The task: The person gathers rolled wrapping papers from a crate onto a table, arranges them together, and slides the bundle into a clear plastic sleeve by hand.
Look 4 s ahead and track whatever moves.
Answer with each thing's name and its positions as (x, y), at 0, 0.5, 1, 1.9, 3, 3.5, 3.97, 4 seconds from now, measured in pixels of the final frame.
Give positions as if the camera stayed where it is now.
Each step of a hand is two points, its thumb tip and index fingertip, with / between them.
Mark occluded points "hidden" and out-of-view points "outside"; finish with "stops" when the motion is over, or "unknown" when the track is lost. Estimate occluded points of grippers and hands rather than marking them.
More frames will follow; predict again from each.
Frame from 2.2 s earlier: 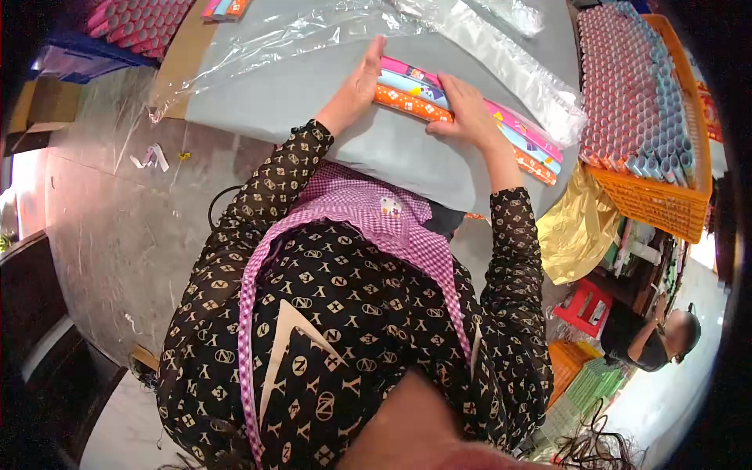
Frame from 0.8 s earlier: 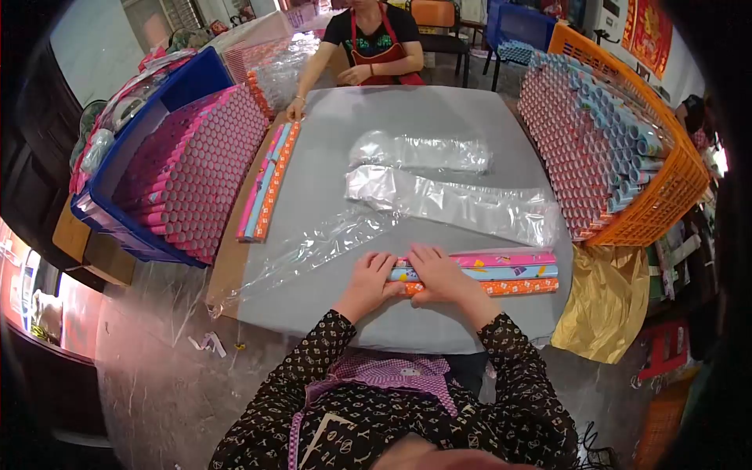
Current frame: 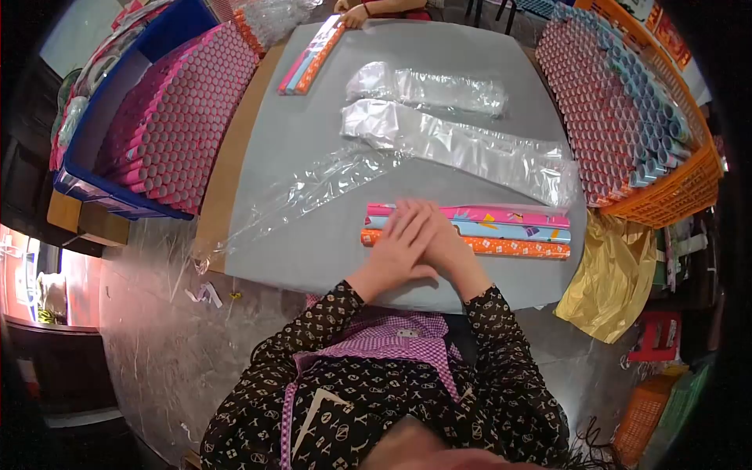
clear plastic sleeve: (300, 195) (300, 195) (300, 195) (300, 195) (274, 215) stops
left hand: (434, 267)/(431, 219) (430, 261)/(453, 235) (334, 211)/(340, 195) (370, 194)/(373, 183) (335, 220)/(334, 206) (369, 204)/(353, 203) (358, 203)/(354, 202) (357, 203)/(353, 202)

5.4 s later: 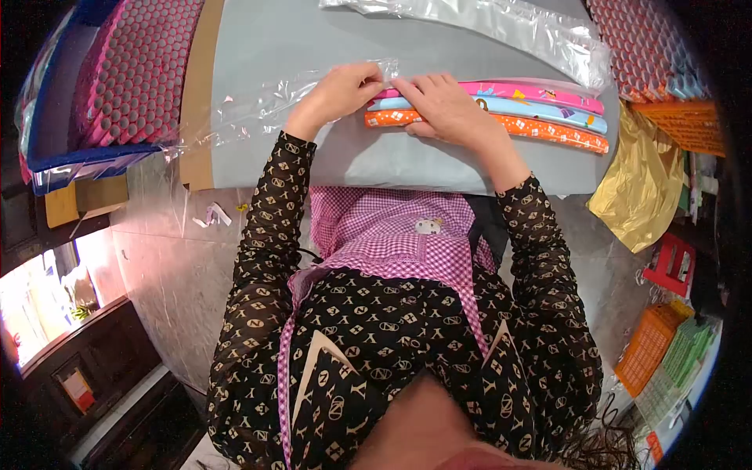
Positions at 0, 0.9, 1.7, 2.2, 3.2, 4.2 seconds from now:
left hand: (378, 84)/(375, 83) (373, 70)/(345, 61) (350, 82)/(343, 80) (352, 84)/(347, 81) (355, 97)/(353, 82) (375, 102)/(369, 67)
right hand: (413, 127)/(396, 81) (411, 124)/(397, 85) (413, 125)/(396, 83) (409, 110)/(396, 69) (408, 106)/(399, 70) (407, 103)/(398, 69)

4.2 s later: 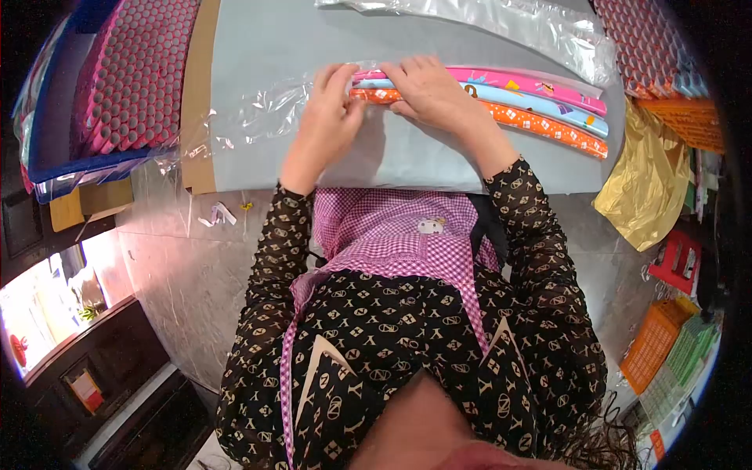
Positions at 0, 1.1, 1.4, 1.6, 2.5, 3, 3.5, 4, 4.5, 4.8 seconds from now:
bundle of pink, blue and orange wrapping paper rolls: (484, 93) (483, 96) (476, 95) (474, 95) (462, 95) (460, 95) (450, 100) (442, 97) (435, 92) (434, 93)
clear plastic sleeve: (263, 112) (263, 109) (268, 105) (266, 106) (263, 106) (282, 98) (315, 93) (308, 92) (326, 87) (332, 87)
left hand: (361, 103)/(353, 67) (381, 117)/(374, 76) (382, 117)/(374, 76) (382, 119)/(374, 76) (375, 124)/(371, 70) (391, 119)/(387, 66) (455, 134)/(453, 72) (430, 139)/(435, 67) (382, 119)/(375, 55) (378, 117)/(368, 53)
right hand: (396, 102)/(385, 67) (431, 126)/(420, 61) (517, 137)/(512, 69) (522, 132)/(516, 74) (516, 127)/(511, 80) (507, 127)/(503, 82) (481, 127)/(479, 81) (476, 129)/(474, 82) (513, 148)/(519, 78) (537, 153)/(545, 98)

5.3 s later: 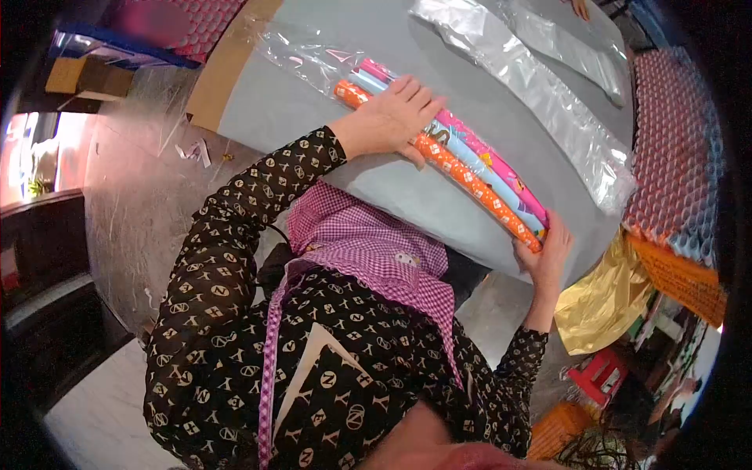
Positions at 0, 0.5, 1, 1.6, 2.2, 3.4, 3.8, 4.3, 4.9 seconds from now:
bundle of pink, blue and orange wrapping paper rolls: (456, 146) (433, 123) (393, 97) (388, 108) (403, 115) (392, 101) (399, 99) (415, 109) (424, 115)
clear plastic sleeve: (376, 92) (374, 84) (364, 79) (370, 94) (385, 100) (385, 96) (399, 99) (415, 109) (429, 118)
left hand: (419, 162)/(439, 100) (431, 171)/(447, 110) (431, 177)/(451, 115) (407, 164)/(440, 108) (411, 159)/(434, 109) (458, 180)/(468, 140) (476, 189)/(484, 153) (483, 189)/(494, 152) (474, 195)/(503, 138)
right hand: (518, 241)/(548, 209) (500, 225)/(531, 194) (467, 195)/(496, 160) (457, 197)/(489, 154) (484, 221)/(518, 178) (489, 199)/(511, 176) (492, 192)/(511, 174) (504, 189)/(519, 173) (511, 181)/(515, 171)

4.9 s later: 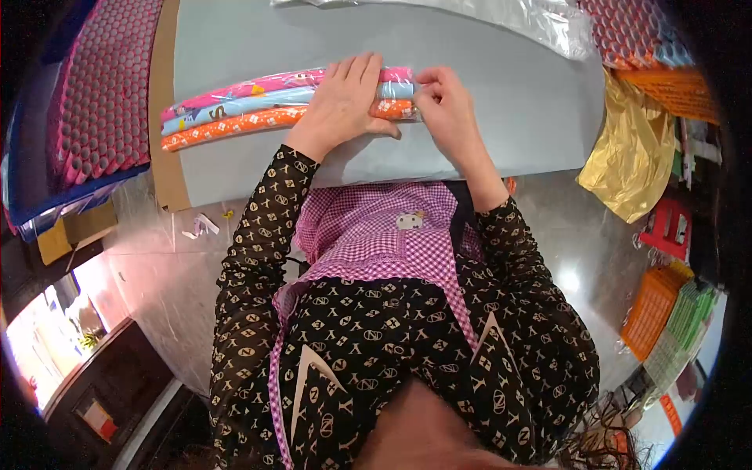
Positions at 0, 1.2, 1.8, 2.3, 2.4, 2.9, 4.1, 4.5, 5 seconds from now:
bundle of pink, blue and orange wrapping paper rolls: (284, 99) (269, 102) (263, 103) (266, 102) (269, 104) (270, 103) (254, 96) (245, 102) (244, 101)
clear plastic sleeve: (291, 98) (299, 96) (281, 99) (285, 97) (287, 101) (289, 100) (270, 92) stops
left hand: (392, 134)/(379, 58) (388, 132)/(371, 61) (386, 139)/(371, 67) (384, 135)/(372, 69) (386, 134)/(376, 68) (384, 130)/(372, 60) (383, 137)/(366, 68) (358, 141)/(334, 71) (330, 136)/(297, 70)
right hand: (421, 94)/(420, 81) (492, 96)/(484, 87) (443, 105)/(431, 97) (425, 110)/(423, 112) (423, 113)/(422, 116) (421, 117)/(419, 116) (410, 118)/(414, 125) (406, 116)/(410, 121) (409, 116)/(414, 118)

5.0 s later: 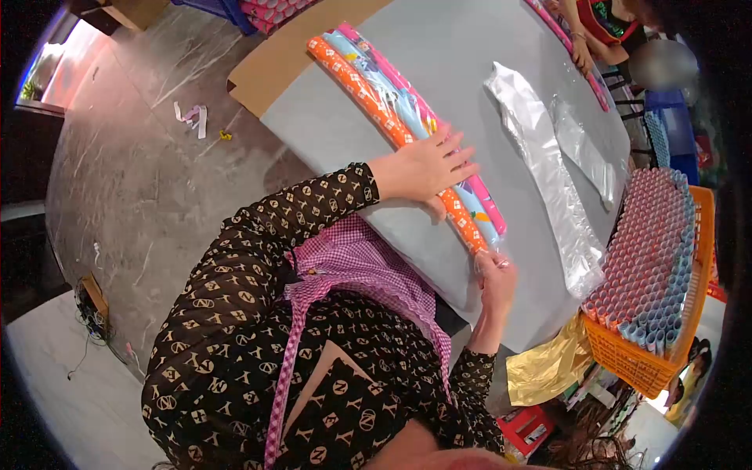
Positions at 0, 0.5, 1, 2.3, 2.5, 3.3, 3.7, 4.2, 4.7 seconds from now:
bundle of pink, blue and orange wrapping paper rolls: (418, 125) (422, 133) (436, 150) (429, 148) (434, 135) (423, 128) (430, 141) (441, 148) (432, 145)
clear plastic sleeve: (427, 135) (428, 143) (441, 160) (430, 157) (435, 145) (425, 138) (433, 150) (442, 156) (434, 154)
left hand: (438, 219)/(475, 165) (439, 222)/(478, 170) (444, 220)/(481, 170) (442, 225)/(476, 174) (447, 215)/(478, 165) (442, 204)/(470, 154) (443, 206)/(472, 157) (449, 212)/(476, 160) (442, 210)/(471, 159)
right hand: (480, 253)/(478, 254) (483, 250)/(482, 259) (491, 248)/(483, 252) (492, 242)/(488, 249) (495, 231)/(493, 238) (493, 218)/(490, 229) (487, 235)/(481, 236) (483, 238)/(477, 243) (486, 238)/(478, 247)

